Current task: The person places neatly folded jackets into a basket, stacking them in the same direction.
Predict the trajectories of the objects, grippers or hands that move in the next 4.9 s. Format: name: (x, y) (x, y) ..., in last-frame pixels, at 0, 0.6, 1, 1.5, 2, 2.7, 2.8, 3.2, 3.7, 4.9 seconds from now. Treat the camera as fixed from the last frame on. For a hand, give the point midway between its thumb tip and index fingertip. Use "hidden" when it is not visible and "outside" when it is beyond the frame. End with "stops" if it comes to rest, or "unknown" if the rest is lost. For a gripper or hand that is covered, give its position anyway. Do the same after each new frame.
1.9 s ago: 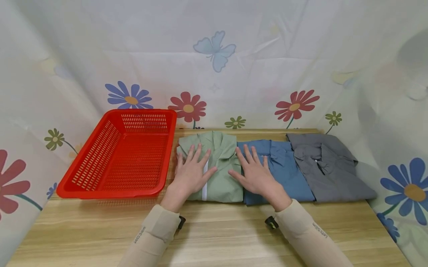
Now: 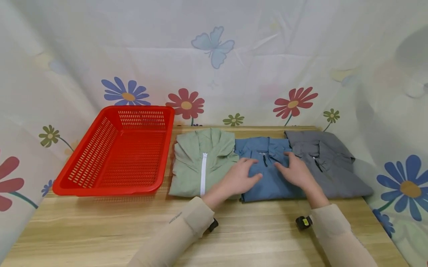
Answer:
left hand: (254, 166) (249, 154) (242, 149) (238, 150) (237, 150) (239, 150) (239, 151) stops
right hand: (275, 157) (278, 154) (283, 154) (282, 156) (281, 156) (283, 154) (284, 153) (285, 154) (281, 155) (285, 157)

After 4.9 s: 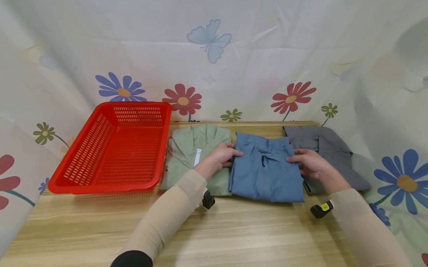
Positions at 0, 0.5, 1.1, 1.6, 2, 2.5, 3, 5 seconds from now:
blue folded jacket: (265, 167) (263, 162) (243, 157) (221, 154) (198, 152) (174, 149) (153, 145) hidden
left hand: (235, 149) (229, 145) (209, 141) (188, 137) (166, 136) (145, 135) (124, 131) unknown
right hand: (283, 153) (280, 142) (259, 133) (241, 129) (222, 127) (200, 124) (182, 123) (178, 146)

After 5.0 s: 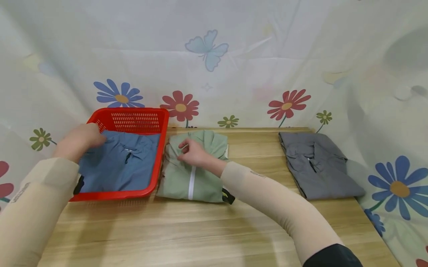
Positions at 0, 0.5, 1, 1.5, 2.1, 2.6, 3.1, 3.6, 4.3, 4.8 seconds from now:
light green folded jacket: (195, 166) (195, 166) (197, 167) (205, 168) (214, 170) (222, 171) stops
right hand: (176, 152) (189, 156) (191, 160) (199, 161) unknown

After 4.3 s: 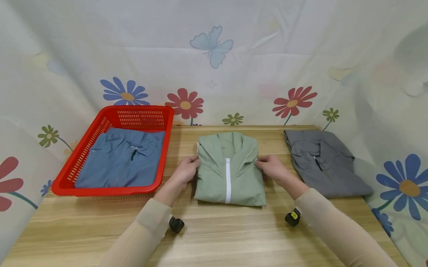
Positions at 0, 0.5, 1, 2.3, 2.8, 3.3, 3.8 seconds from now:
light green folded jacket: (229, 168) (229, 168) (231, 172) (216, 164) (193, 155) (173, 153) (157, 150)
left hand: (196, 158) (197, 157) (201, 160) (182, 148) (161, 141) (144, 138) (132, 136)
right hand: (251, 160) (250, 158) (249, 161) (239, 146) (218, 136) (199, 135) (184, 132)

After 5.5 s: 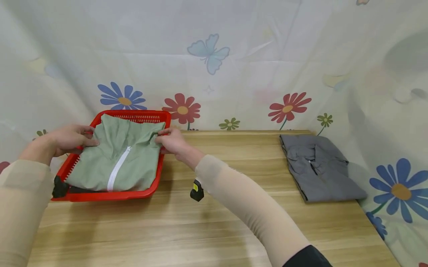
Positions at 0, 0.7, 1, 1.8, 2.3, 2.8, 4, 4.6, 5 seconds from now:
gray folded jacket: (319, 168) (319, 168) (319, 168) (319, 168) (319, 168) (319, 168) (317, 168) (306, 167) (294, 168)
right hand: (155, 136) (171, 144) (181, 153) (215, 170) (241, 169) (274, 155) (306, 158) (292, 158) (281, 157)

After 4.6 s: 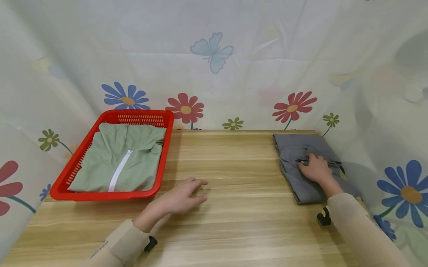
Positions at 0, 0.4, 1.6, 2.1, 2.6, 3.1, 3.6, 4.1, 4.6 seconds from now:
gray folded jacket: (312, 168) (299, 169) (261, 169) (247, 169) (235, 171) (228, 172) stops
left hand: (203, 188) (203, 187) (203, 184) (203, 179) (200, 175) (197, 171) (198, 164) (199, 160) (200, 157)
right hand: (297, 158) (286, 158) (252, 159) (240, 163) (229, 166) (231, 160) (254, 152) (249, 157) (245, 157)

